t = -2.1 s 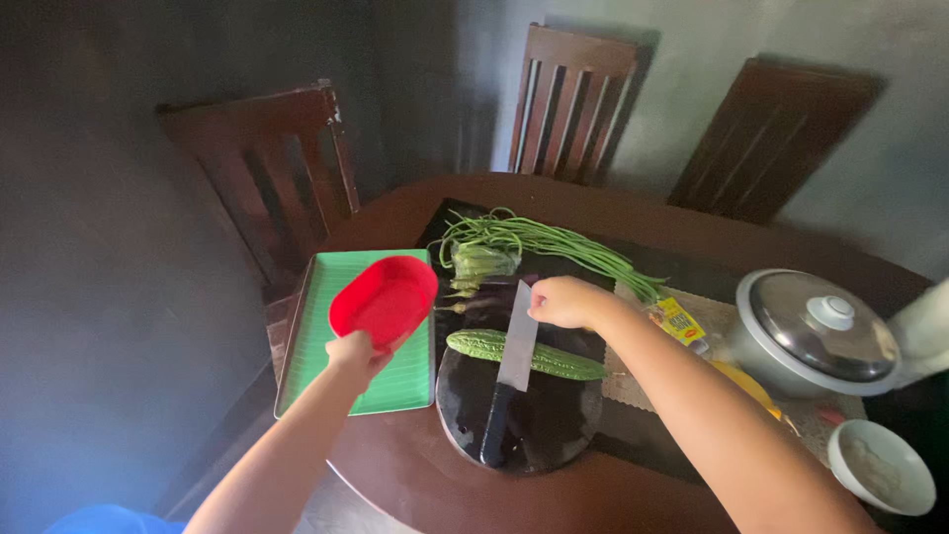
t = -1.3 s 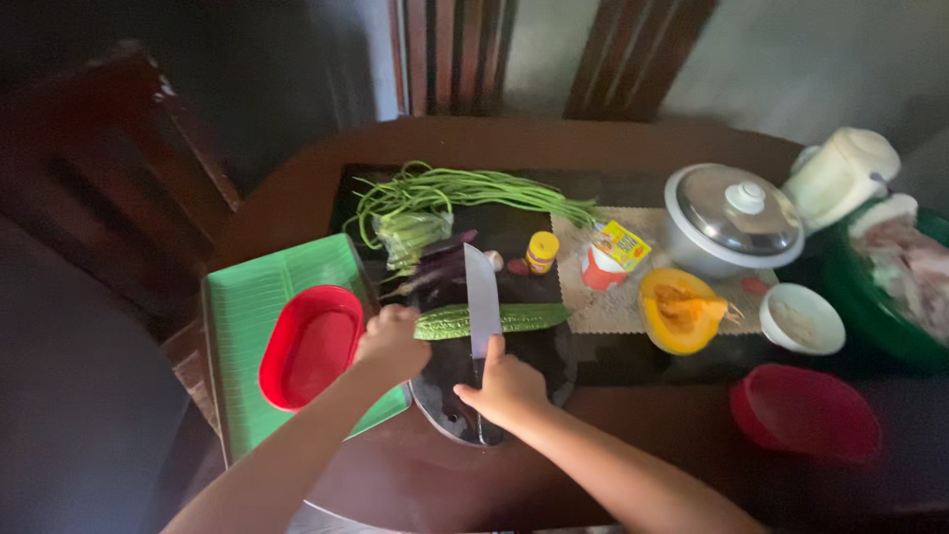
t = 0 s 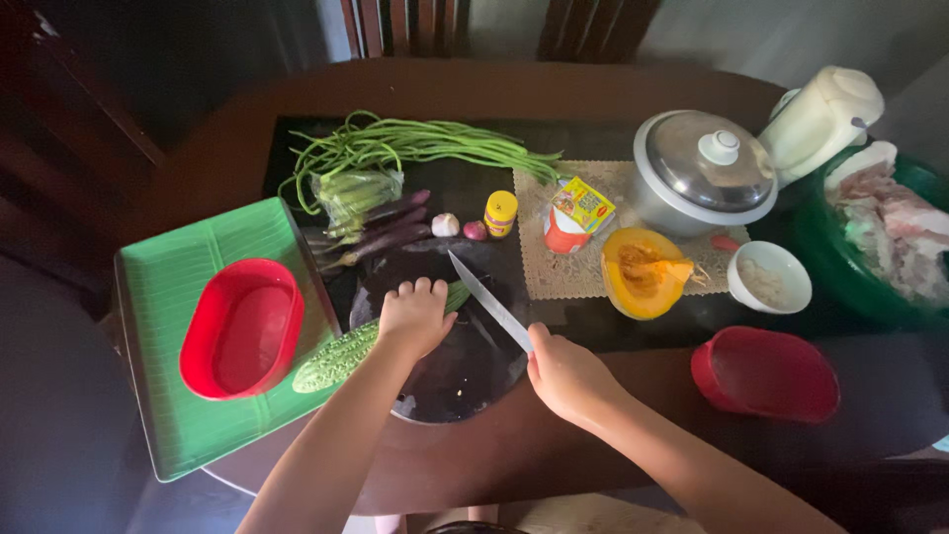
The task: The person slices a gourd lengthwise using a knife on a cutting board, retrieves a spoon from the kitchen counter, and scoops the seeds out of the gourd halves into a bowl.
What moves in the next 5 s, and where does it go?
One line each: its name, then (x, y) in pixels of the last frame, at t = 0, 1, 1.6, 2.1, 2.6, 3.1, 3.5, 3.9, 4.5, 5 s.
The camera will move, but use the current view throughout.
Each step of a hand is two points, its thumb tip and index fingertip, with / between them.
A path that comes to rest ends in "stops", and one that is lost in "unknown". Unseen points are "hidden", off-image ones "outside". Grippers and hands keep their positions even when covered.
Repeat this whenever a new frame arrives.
black-handled kitchen knife: (501, 313) (476, 300) (494, 272) (473, 284) (472, 316) (466, 334) (456, 323) (452, 326) (531, 214) (507, 101)
green bitter gourd: (371, 340) (373, 337) (357, 287) (363, 339) (359, 356) (353, 357) (356, 355) (354, 359) (362, 161) (424, 245)
left hand: (453, 321)/(437, 293) (458, 321)/(443, 298) (351, 273)/(332, 241) (344, 385)/(324, 345) (431, 336)/(427, 290) (428, 336)/(424, 292) (431, 334)/(423, 291) (427, 340)/(418, 296) (423, 200)/(384, 124) (409, 251)/(414, 174)
right hand: (531, 357)/(543, 350) (509, 360)/(518, 351) (518, 299)/(521, 300) (505, 307)/(511, 304) (519, 354)/(528, 344) (515, 377)/(524, 366) (503, 367)/(513, 355) (488, 366)/(496, 353) (521, 244)/(523, 237) (455, 122)/(443, 135)

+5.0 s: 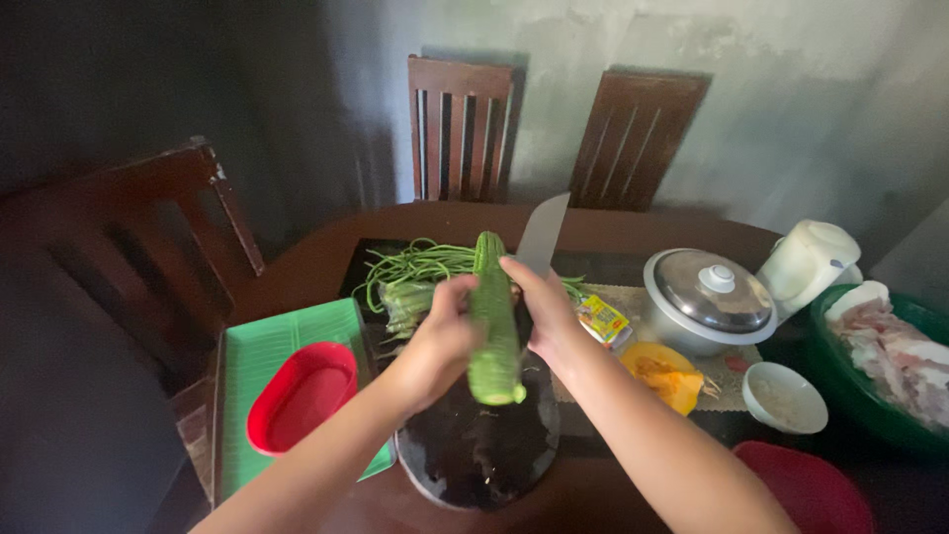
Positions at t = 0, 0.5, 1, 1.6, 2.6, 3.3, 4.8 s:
black-handled kitchen knife: (540, 242) (492, 281) (470, 320) (460, 300) (475, 307) (489, 302) (500, 334)
green bitter gourd: (492, 317) (439, 269) (449, 260) (434, 238) (442, 229) (446, 241) (460, 309)
left hand: (476, 333)/(480, 285) (422, 235)/(445, 240) (424, 239)/(460, 246) (411, 205)/(437, 220) (410, 205)/(445, 215) (414, 214)/(449, 220) (433, 277)/(461, 285)
right hand: (506, 255)/(497, 263) (544, 337)/(525, 312) (532, 380)/(516, 338) (517, 358)/(508, 320) (525, 369)/(512, 335) (534, 355)/(514, 338) (548, 380)/(524, 362)

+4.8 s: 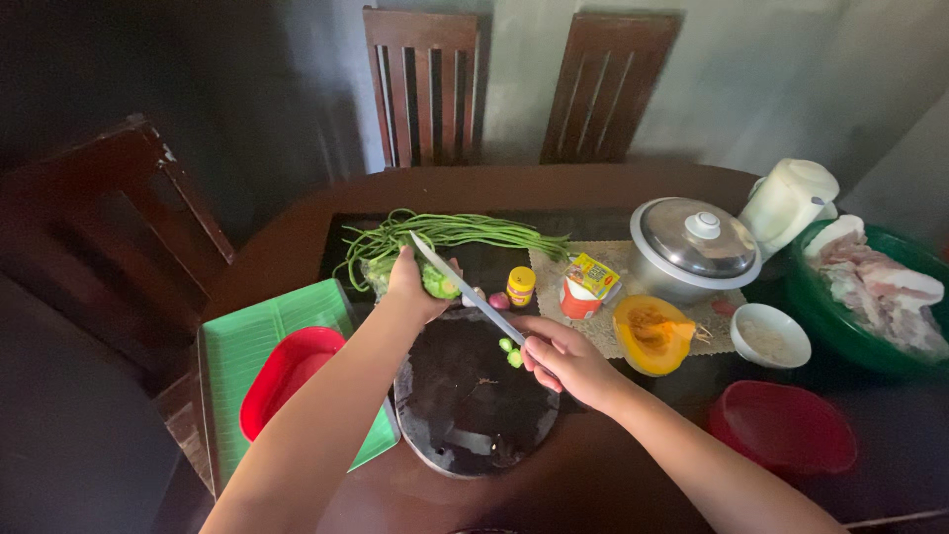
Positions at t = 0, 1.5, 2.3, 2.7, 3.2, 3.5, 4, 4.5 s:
black-handled kitchen knife: (477, 300) (487, 319) (477, 294) (479, 293) (473, 282) (475, 291) (469, 283) (459, 235)
green bitter gourd: (437, 277) (454, 258) (437, 235) (442, 237) (439, 240) (444, 240) (460, 253) (475, 264)
left hand: (406, 247)/(436, 253) (424, 241)/(450, 244) (385, 163)/(421, 186) (383, 178)/(430, 195) (381, 186)/(422, 199) (385, 183)/(433, 200) (411, 192)/(453, 212) (428, 201)/(466, 214)
right hand: (528, 341)/(504, 326) (504, 348)/(494, 334) (508, 337)/(486, 316) (513, 345)/(497, 321) (509, 336)/(489, 316) (504, 341)/(486, 326) (491, 360)/(476, 341) (487, 334)/(493, 328)

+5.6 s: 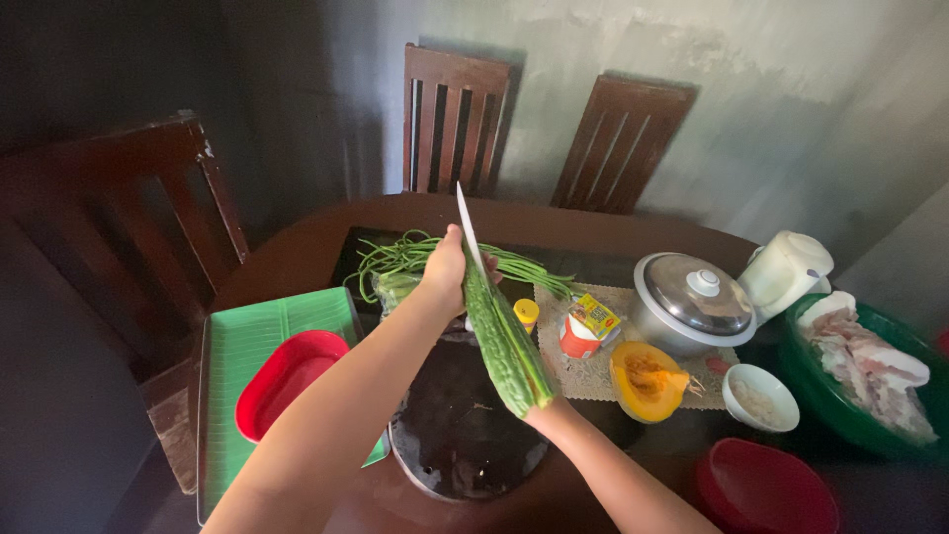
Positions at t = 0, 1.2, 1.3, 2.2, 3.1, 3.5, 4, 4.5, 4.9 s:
black-handled kitchen knife: (473, 248) (456, 234) (453, 232) (572, 229) (537, 323) (555, 349) (527, 347) (544, 344) (544, 353)
green bitter gourd: (503, 332) (505, 339) (500, 335) (451, 362) (434, 381) (421, 383) stops
left hand: (448, 228)/(473, 241) (453, 244)/(498, 255) (446, 251)/(491, 265) (477, 356)/(449, 318) (445, 357)/(434, 358) (481, 393)/(456, 368) (493, 405)/(459, 378) (484, 407)/(452, 378) (483, 414)/(448, 378)
right hand: (525, 341)/(508, 333) (501, 337)/(491, 345) (504, 336)/(492, 341) (595, 283)/(604, 281) (549, 378)/(562, 379) (570, 401)/(580, 402) (547, 393)/(562, 386) (570, 388)/(580, 381) (568, 392)/(579, 390)

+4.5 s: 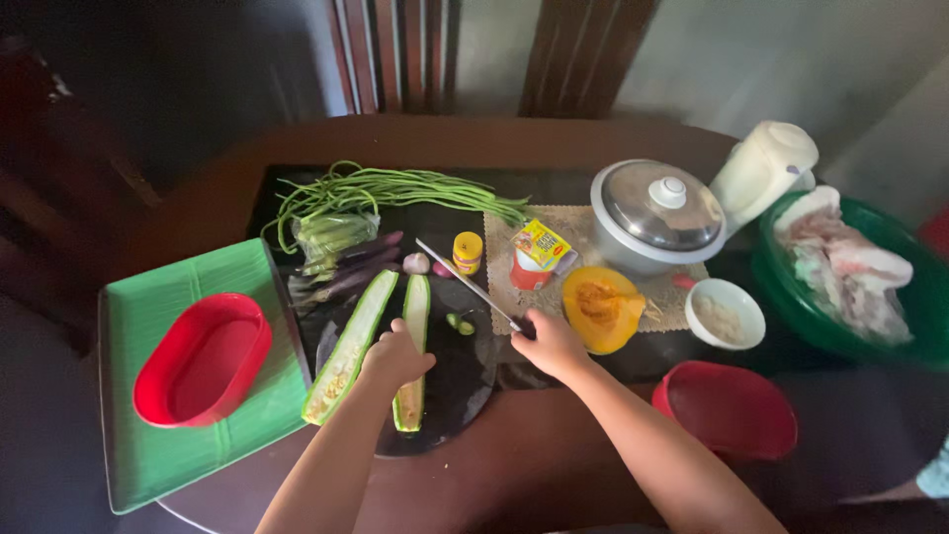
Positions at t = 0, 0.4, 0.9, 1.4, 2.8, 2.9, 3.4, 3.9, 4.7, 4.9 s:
small gourd end pieces: (461, 325) (461, 325) (489, 332) (518, 339) (730, 491) hidden hidden hidden hidden hidden
left hand: (430, 361)/(395, 334) (429, 368)/(392, 334) (432, 372)/(400, 338) (425, 375)/(399, 335) outside outside outside outside outside outside
right hand: (514, 336)/(526, 327) (515, 339)/(528, 335) (464, 348)/(444, 319) (522, 350)/(512, 339) outside outside outside outside outside outside

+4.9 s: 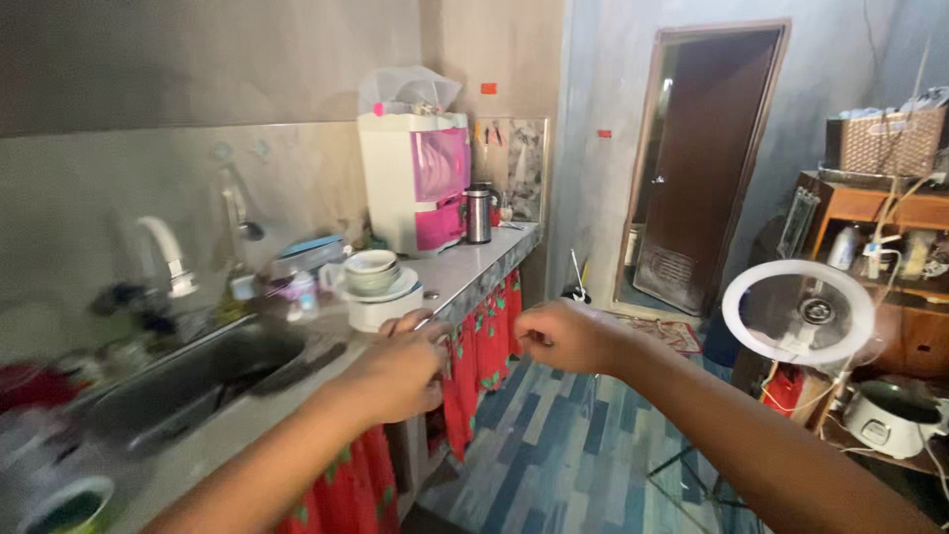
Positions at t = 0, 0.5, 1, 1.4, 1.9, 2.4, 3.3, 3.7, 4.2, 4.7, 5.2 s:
metal spoon: hidden hidden hidden hidden hidden (640, 169) (555, 172) (531, 229) (589, 361) hidden hidden
left hand: (428, 397)/(431, 379) (544, 259)/(540, 249) (561, 194)/(559, 186) (586, 173)/(578, 171) (612, 170)/(605, 168) (638, 163)/(632, 163) (566, 192)/(565, 194) (546, 256)/(544, 275) (671, 420)/(649, 438) unknown
right hand: (534, 349)/(533, 346) (588, 234)/(590, 234) (607, 218)/(597, 209) (626, 190)/(623, 191) (621, 205)/(615, 200) (641, 163)/(637, 163) (560, 166)/(548, 173) (525, 194)/(523, 206) (550, 305)/(523, 319) unknown

